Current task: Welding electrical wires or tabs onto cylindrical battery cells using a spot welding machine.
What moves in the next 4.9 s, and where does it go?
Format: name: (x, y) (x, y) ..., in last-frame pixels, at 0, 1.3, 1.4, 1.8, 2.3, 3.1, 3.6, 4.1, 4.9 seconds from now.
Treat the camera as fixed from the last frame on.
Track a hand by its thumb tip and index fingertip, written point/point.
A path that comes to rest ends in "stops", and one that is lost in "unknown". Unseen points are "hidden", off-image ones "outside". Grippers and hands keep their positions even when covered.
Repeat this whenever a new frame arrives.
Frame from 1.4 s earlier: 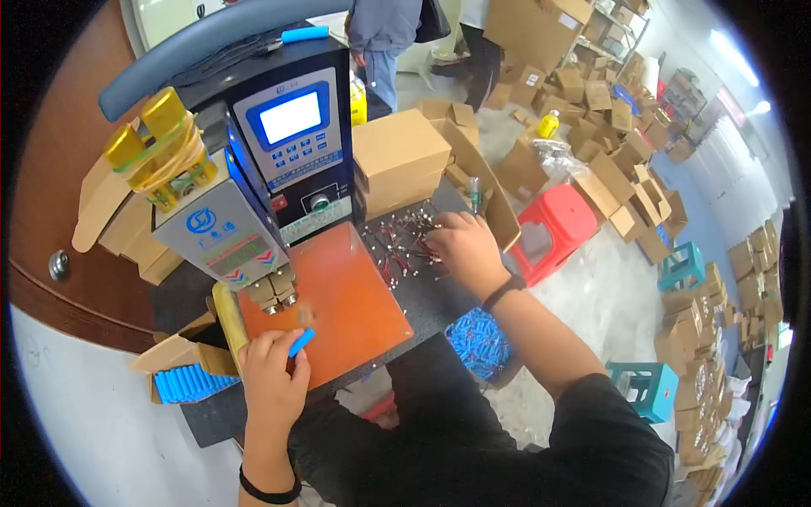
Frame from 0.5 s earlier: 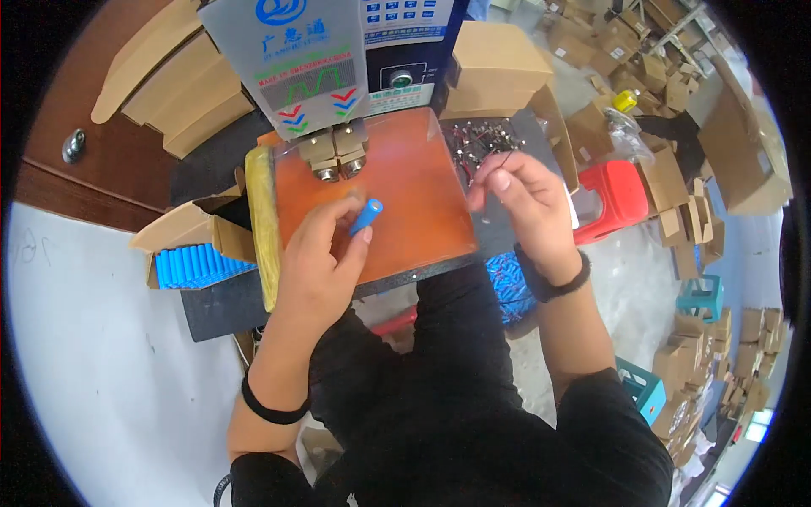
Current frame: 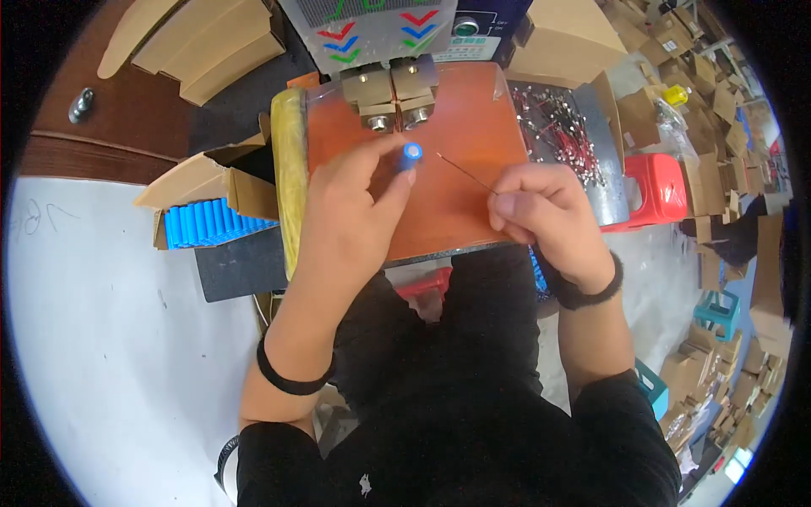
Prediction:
blue cylindrical battery cell: (408, 157) (396, 141) (397, 142) (400, 166) (408, 179) (408, 135) (407, 132) (408, 142) hidden
red and black wire lead: (479, 183) (443, 147) (445, 144) (484, 164) (445, 166) (428, 130) (427, 128) (430, 136) hidden
left hand: (406, 177)/(399, 149) (395, 162)/(381, 143) (397, 164)/(384, 146) (404, 197)/(407, 161) (416, 188)/(415, 154) (414, 154)/(394, 156) (416, 150)/(388, 151) (416, 159)/(395, 151) (272, 342)/(289, 322)
right hand: (499, 202)/(496, 221) (461, 179)/(464, 182) (465, 172)/(463, 171) (518, 176)/(510, 145) (455, 168)/(455, 171) (443, 124)/(443, 153) (443, 120)/(440, 148) (442, 132)/(440, 156) (575, 278)/(571, 282)

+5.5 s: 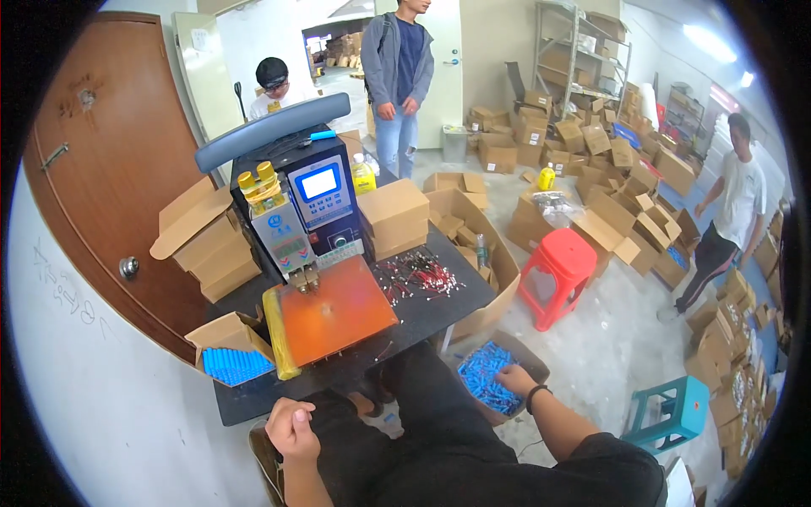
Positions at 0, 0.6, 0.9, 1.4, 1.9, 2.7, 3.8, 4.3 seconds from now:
blue cylindrical battery cell: hidden hidden hidden hidden hidden (267, 358) (310, 322) (317, 323)
left hand: (299, 408)/(308, 408) outside/(364, 476) outside (289, 398)/(355, 375) (261, 378)/(253, 366) (266, 366)/(261, 355) (317, 327)/(308, 318) (322, 329)/(313, 318)
right hand: (495, 376)/(498, 380) (498, 397)/(501, 404) (505, 407)/(508, 413) (509, 398)/(508, 403) (508, 386)/(511, 381) (500, 362)/(496, 362) (447, 290)/(449, 285) (453, 288)/(456, 283)

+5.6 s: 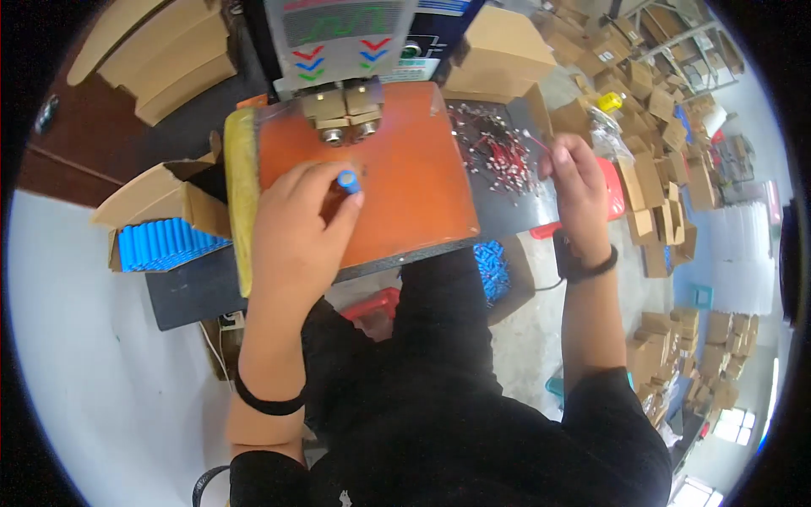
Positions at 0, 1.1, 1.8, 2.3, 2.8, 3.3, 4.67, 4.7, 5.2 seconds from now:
blue cylindrical battery cell: (348, 183) (352, 156) (353, 151) (348, 177) (348, 151) (352, 150) hidden hidden hidden
red and black wire lead: (539, 143) (434, 168) (433, 156) (413, 149) (399, 150) (392, 151) hidden hidden hidden
left hand: (351, 198)/(342, 172) (348, 173)/(336, 150) (352, 171)/(337, 154) (357, 194)/(350, 165) (352, 169)/(342, 157) (355, 167)/(347, 160) (198, 246)/(198, 235) (195, 250)/(195, 239) (287, 229)/(290, 204)
right hand: (554, 150)/(543, 150) (472, 183)/(468, 177) (472, 180)/(468, 173) (438, 157)/(445, 134) (420, 143)/(426, 126) (409, 145)/(412, 129) (506, 270)/(505, 262) (503, 271)/(502, 264) (534, 255)/(534, 249)

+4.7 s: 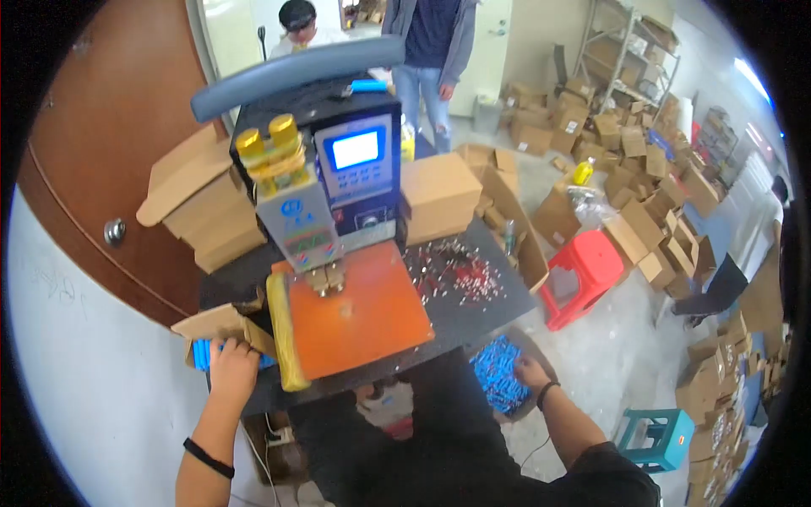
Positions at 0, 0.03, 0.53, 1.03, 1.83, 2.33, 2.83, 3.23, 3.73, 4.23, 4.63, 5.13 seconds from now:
blue cylindrical battery cell: hidden hidden (317, 335) (343, 321) (353, 309) (348, 304) (345, 301) (344, 300) (342, 301) (326, 314) (341, 306) (349, 310)
red and black wire lead: hidden hidden hidden hidden (478, 266) (399, 302) (393, 302) (391, 302) (388, 305) (374, 316) (378, 310) (385, 311)
left hand: (250, 360)/(250, 353) (248, 362)/(248, 355) (309, 344)/(310, 330) (346, 330)/(338, 315) (358, 322)/(349, 306) (352, 316)/(341, 299) (347, 314)/(335, 298) (346, 312)/(334, 298) (344, 312)/(334, 299) (331, 320)/(323, 315) (340, 317)/(333, 304) (353, 318)/(342, 306)
right hand: (513, 364)/(512, 358) (512, 367)/(511, 361) (530, 343)/(531, 339) (497, 288)/(502, 284) (494, 270)/(496, 269) (427, 306)/(431, 300) (419, 309)/(425, 303) (416, 310)/(421, 304) (413, 313)/(417, 306) (389, 323)/(394, 318) (394, 316)/(397, 310) (400, 310)/(403, 305)

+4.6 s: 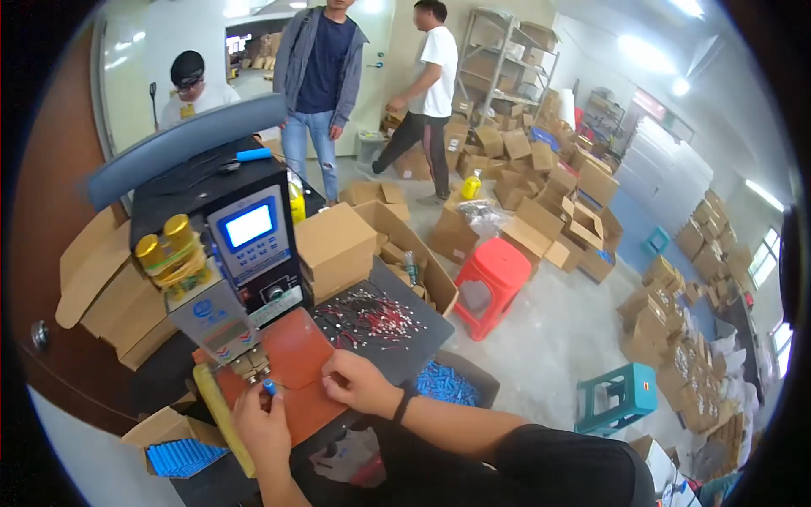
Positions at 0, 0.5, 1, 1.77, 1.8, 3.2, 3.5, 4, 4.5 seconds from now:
red and black wire lead: (308, 383) (314, 381) (320, 373) (316, 367) (315, 367) (311, 366) (306, 370) stops
left hand: (273, 398)/(262, 387) (286, 396)/(272, 387) (286, 392)/(275, 385) (282, 385)/(273, 379) (283, 385)/(274, 379) (282, 383)/(272, 378) (278, 379)/(266, 376) stops
right hand: (325, 384)/(326, 378) (329, 377)/(330, 371) (330, 370)/(332, 365) (327, 365)/(332, 361) (329, 364)/(333, 361) (324, 364)/(328, 359) stops

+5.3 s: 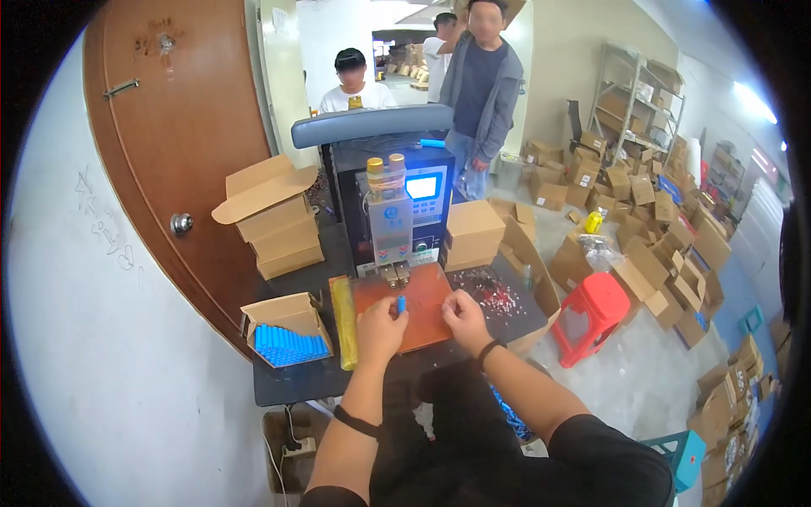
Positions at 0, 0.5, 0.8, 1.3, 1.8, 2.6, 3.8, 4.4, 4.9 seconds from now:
red and black wire lead: (433, 308) (422, 312) (428, 307) (426, 309) (427, 310) (439, 313) (416, 299) stops
left hand: (404, 311)/(397, 306) (396, 316)/(389, 310) (397, 316)/(391, 309) (395, 317)/(391, 310) (393, 320)/(389, 311) (403, 333)/(398, 318) (398, 314)/(390, 309) stops
right hand: (443, 309)/(447, 306) (435, 312)/(438, 308) (436, 311)/(439, 309) (435, 311)/(440, 308) (433, 313)/(438, 310) (449, 313)/(451, 312) (425, 298)/(427, 301) stops

